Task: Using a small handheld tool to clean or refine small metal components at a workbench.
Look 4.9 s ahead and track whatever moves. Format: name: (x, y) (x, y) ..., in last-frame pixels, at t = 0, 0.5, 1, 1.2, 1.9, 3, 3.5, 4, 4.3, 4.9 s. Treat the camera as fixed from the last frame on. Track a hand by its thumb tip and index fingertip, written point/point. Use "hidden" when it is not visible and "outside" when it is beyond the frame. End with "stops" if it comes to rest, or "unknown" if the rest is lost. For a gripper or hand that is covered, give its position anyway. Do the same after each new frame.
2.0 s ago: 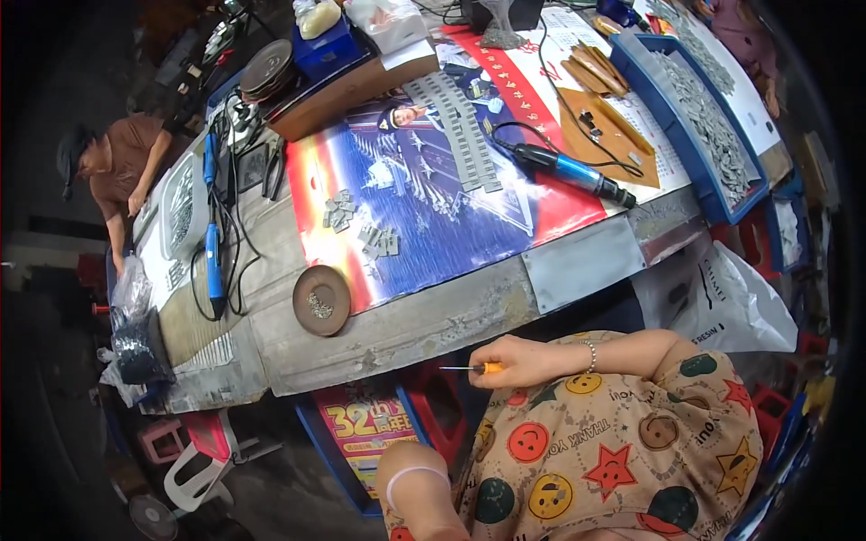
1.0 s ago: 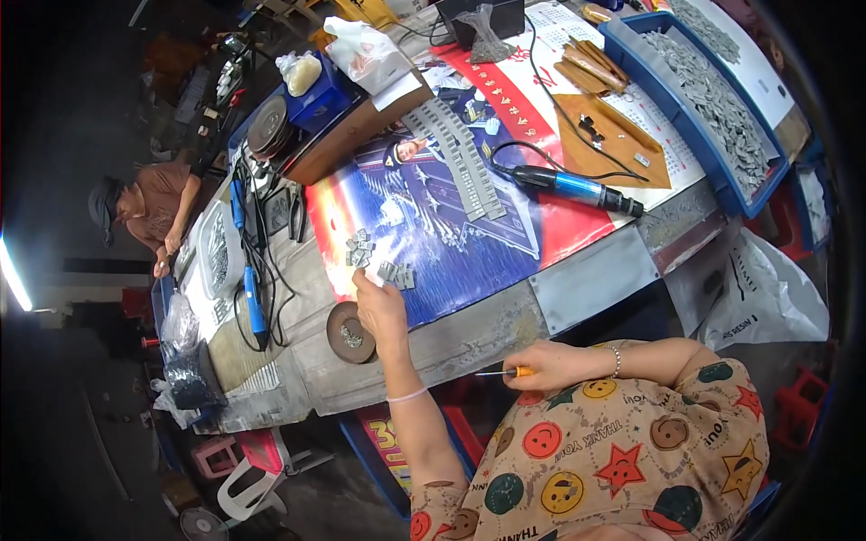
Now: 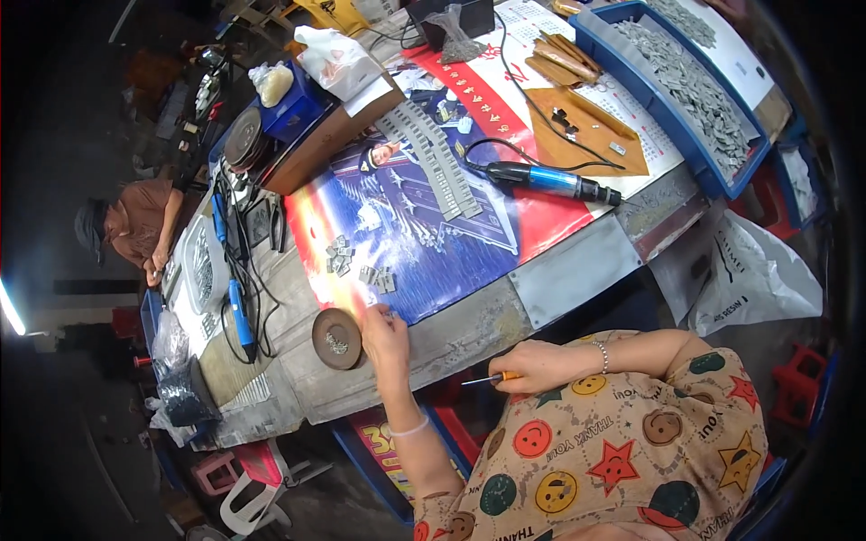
small scraping tool with orange handle: (497, 377) (496, 381) (510, 354) (507, 324) (503, 333) (505, 358) (503, 357) (510, 349) (487, 352) (480, 348)
small grey metal piece: (380, 310) (385, 318) (422, 333) (442, 341) (482, 343) (478, 358) (478, 357) (477, 355) (475, 350) (479, 348)
left hand: (392, 315)/(383, 310) (401, 322)/(392, 321) (415, 324)/(404, 319) (454, 347)/(435, 329) (489, 354)/(473, 332) (479, 364)/(484, 346) (481, 363)/(481, 345) (482, 360)/(480, 347) stops
right hand: (501, 388)/(500, 380) (503, 391)/(502, 381) (504, 368)/(499, 360) (498, 343)/(495, 339) (502, 356)/(499, 350) (533, 370)/(511, 353) (534, 372)/(508, 354) (513, 360)/(498, 341) (522, 368)/(501, 355) (508, 364)/(479, 345)

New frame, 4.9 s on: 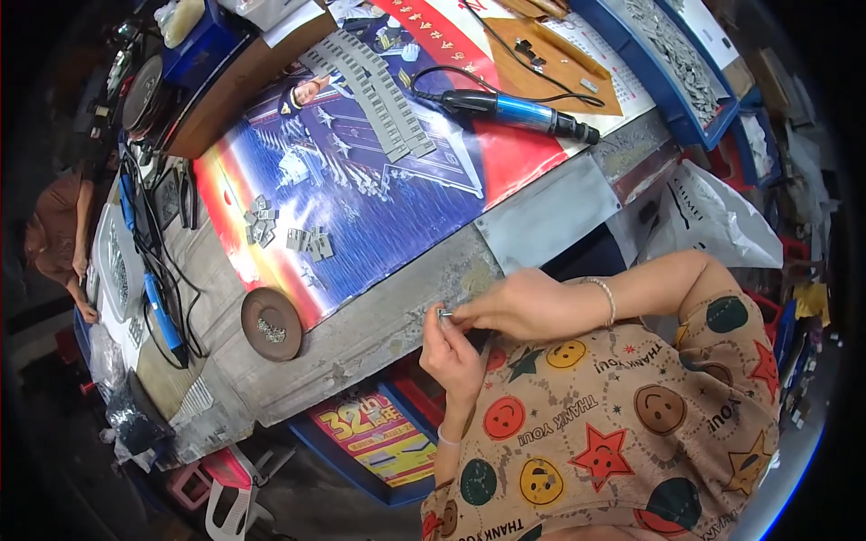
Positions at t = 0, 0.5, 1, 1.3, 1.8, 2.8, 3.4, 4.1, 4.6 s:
small scraping tool with orange handle: (452, 315) (450, 318) (469, 309) (475, 318) (480, 333) (456, 367) (468, 335) (491, 300) (466, 288)
small grey metal piece: (442, 312) (440, 316) (441, 309) (446, 335) (473, 358) hidden hidden hidden hidden
small grey metal piece: hidden hidden hidden hidden hidden hidden (315, 268) (383, 315) (458, 319)
left hand: (445, 320)/(439, 305) (441, 323)/(434, 308) (445, 318)/(441, 302) (448, 345)/(435, 311) (465, 357)/(452, 323) (384, 424)/(366, 423) (323, 265)/(312, 259) (385, 312)/(376, 309) (461, 328)/(456, 321)
right hand: (488, 330)/(450, 312) (486, 327)/(458, 316) (483, 316)/(461, 308) (484, 331)/(472, 314) (483, 356)/(482, 354) (460, 385)/(463, 380) (473, 357)/(467, 346) (504, 322)/(482, 296) (471, 313)/(460, 298)

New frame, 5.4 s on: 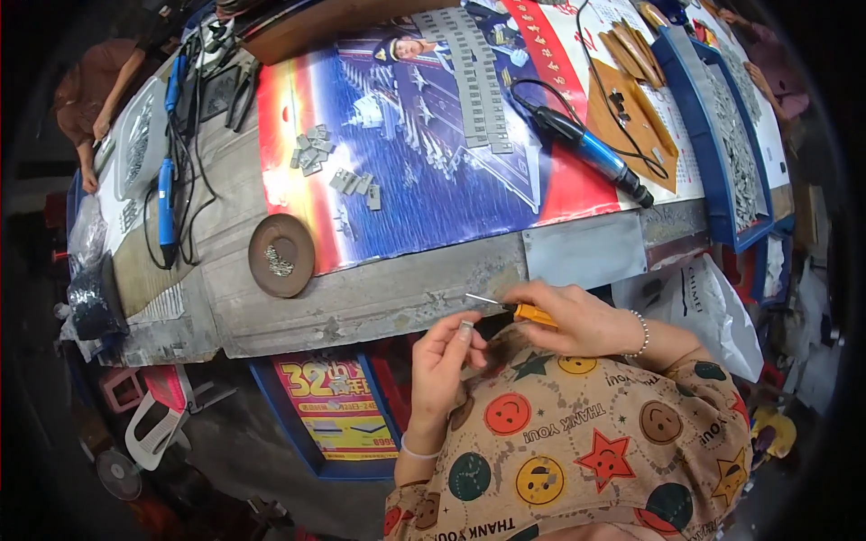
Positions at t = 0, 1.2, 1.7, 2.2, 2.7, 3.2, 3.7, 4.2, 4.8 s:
small scraping tool with orange handle: (511, 307) (488, 319) (485, 310) (457, 311) (453, 317) (474, 317) (485, 326) (489, 332) (464, 356)
small grey metal piece: (465, 326) (455, 319) (440, 309) (441, 307) (440, 314) (444, 311) (473, 356) (474, 357) hidden
left hand: (466, 331)/(477, 315) (459, 323)/(462, 304) (448, 318)/(444, 300) (444, 315)/(442, 300) (442, 320)/(442, 307) (442, 321)/(441, 304) (471, 359)/(456, 320) (468, 358)/(457, 326) (353, 394)/(340, 380)
right hand: (528, 328)/(511, 299) (532, 342)/(503, 318) (495, 322)/(475, 302) (491, 337)/(460, 312) (492, 336)/(469, 318) (484, 328)/(463, 316) (481, 350)/(477, 342) (484, 354)/(473, 353) (466, 370)/(455, 362)

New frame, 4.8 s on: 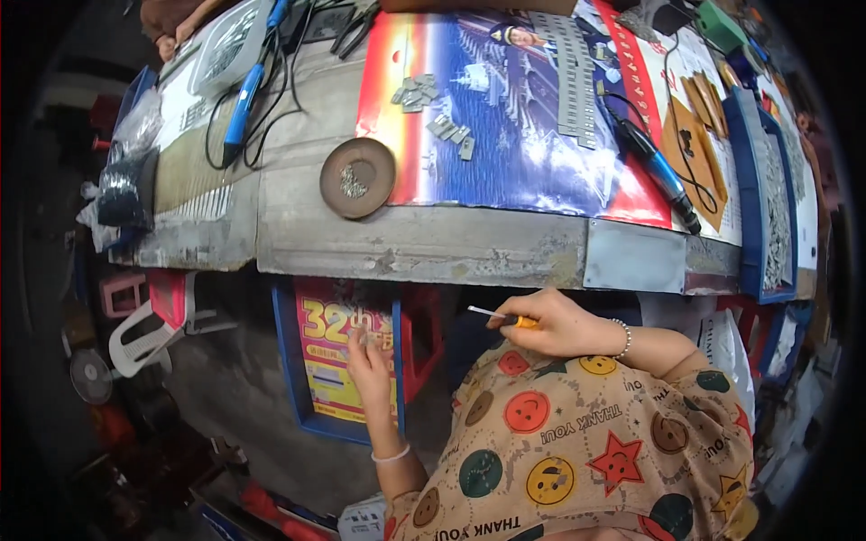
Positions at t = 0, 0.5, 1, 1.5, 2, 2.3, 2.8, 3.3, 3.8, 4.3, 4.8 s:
small scraping tool with orange handle: (510, 319) (538, 307) (547, 300) (561, 306) (539, 330) (530, 330) (528, 324) (522, 324) (513, 321) (534, 331) (514, 323)
small grey metal piece: hidden hidden (454, 154) (486, 302) (496, 323) (499, 326) stops
left hand: (374, 343)/(365, 327) (458, 189)/(451, 176) (461, 163)/(447, 159) (486, 303)/(492, 296) (498, 322)/(505, 313) (501, 326)/(506, 315) (506, 326)/(511, 313) (505, 326)/(507, 313) stops
right hand: (510, 332)/(499, 323) (536, 319)/(524, 309) (547, 313)/(537, 301) (560, 325)/(550, 293) (557, 348)/(545, 328) (556, 351)/(544, 330) (552, 347)/(539, 326) (536, 335)/(529, 322) (533, 345)/(522, 326) (537, 345)/(516, 323) (529, 336)/(519, 323)

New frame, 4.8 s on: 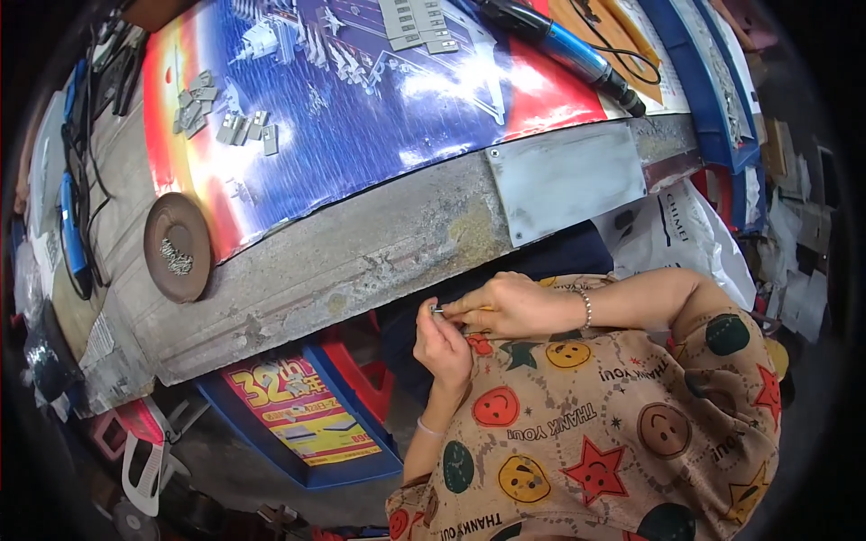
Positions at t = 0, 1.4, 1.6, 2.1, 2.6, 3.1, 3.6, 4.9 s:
small scraping tool with orange handle: (447, 311) (458, 321) (465, 324) (469, 330) (448, 320) (457, 321) (477, 310) (454, 310)
small grey metal piece: (436, 310) (442, 346) (445, 346) (452, 364) hidden hidden hidden hidden
small grey metal piece: (271, 139) (271, 139) (271, 139) (271, 139) (271, 139) (271, 139) (283, 160) (435, 308)
left hand: (434, 313)/(431, 300) (437, 348)/(434, 339) (438, 353)/(432, 343) (455, 376)/(446, 374) (333, 389)/(331, 388) (289, 231)/(268, 218) (293, 169)/(274, 186) (438, 310)/(440, 296)
right hand: (470, 320)/(453, 307) (456, 344)/(454, 337) (460, 348)/(456, 340) (462, 353)/(450, 348) (444, 343)/(436, 335) (457, 341)/(445, 327) (486, 324)/(468, 306) (500, 323)/(464, 309)

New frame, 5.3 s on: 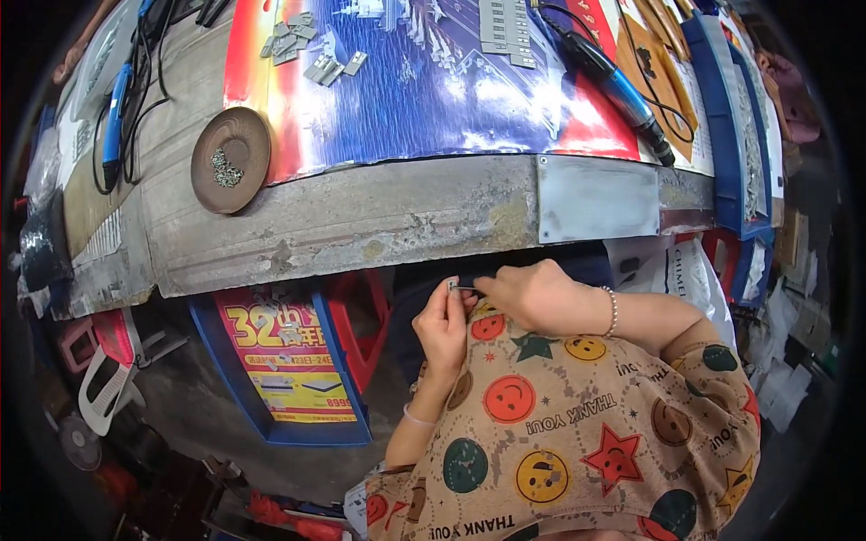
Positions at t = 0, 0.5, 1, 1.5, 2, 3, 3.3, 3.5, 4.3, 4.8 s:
small scraping tool with orange handle: (470, 288) (460, 290) (486, 295) (458, 289) (476, 297) (471, 304) (468, 303) (460, 303) (457, 304) (455, 287)
small grey metal piece: (452, 284) (450, 283) (449, 286) (447, 284) (460, 322) (457, 336) (456, 332) (447, 333) (428, 345) hidden
left hand: (455, 290)/(456, 278) (450, 290)/(450, 278) (450, 294)/(448, 281) (446, 290)/(446, 278) (455, 325)/(446, 305) (453, 334)/(449, 310) (450, 331)/(444, 304) (446, 333)/(437, 303) (429, 355)/(420, 352) (292, 344)/(275, 330)
right hand: (504, 310)/(480, 284) (496, 317)/(476, 289) (496, 311)/(464, 289) (478, 302)/(463, 288) (477, 319)/(469, 300) (469, 331)/(466, 325) (464, 324)/(462, 322) (458, 327)/(455, 323) (450, 331)/(440, 324) (450, 312)/(439, 304)

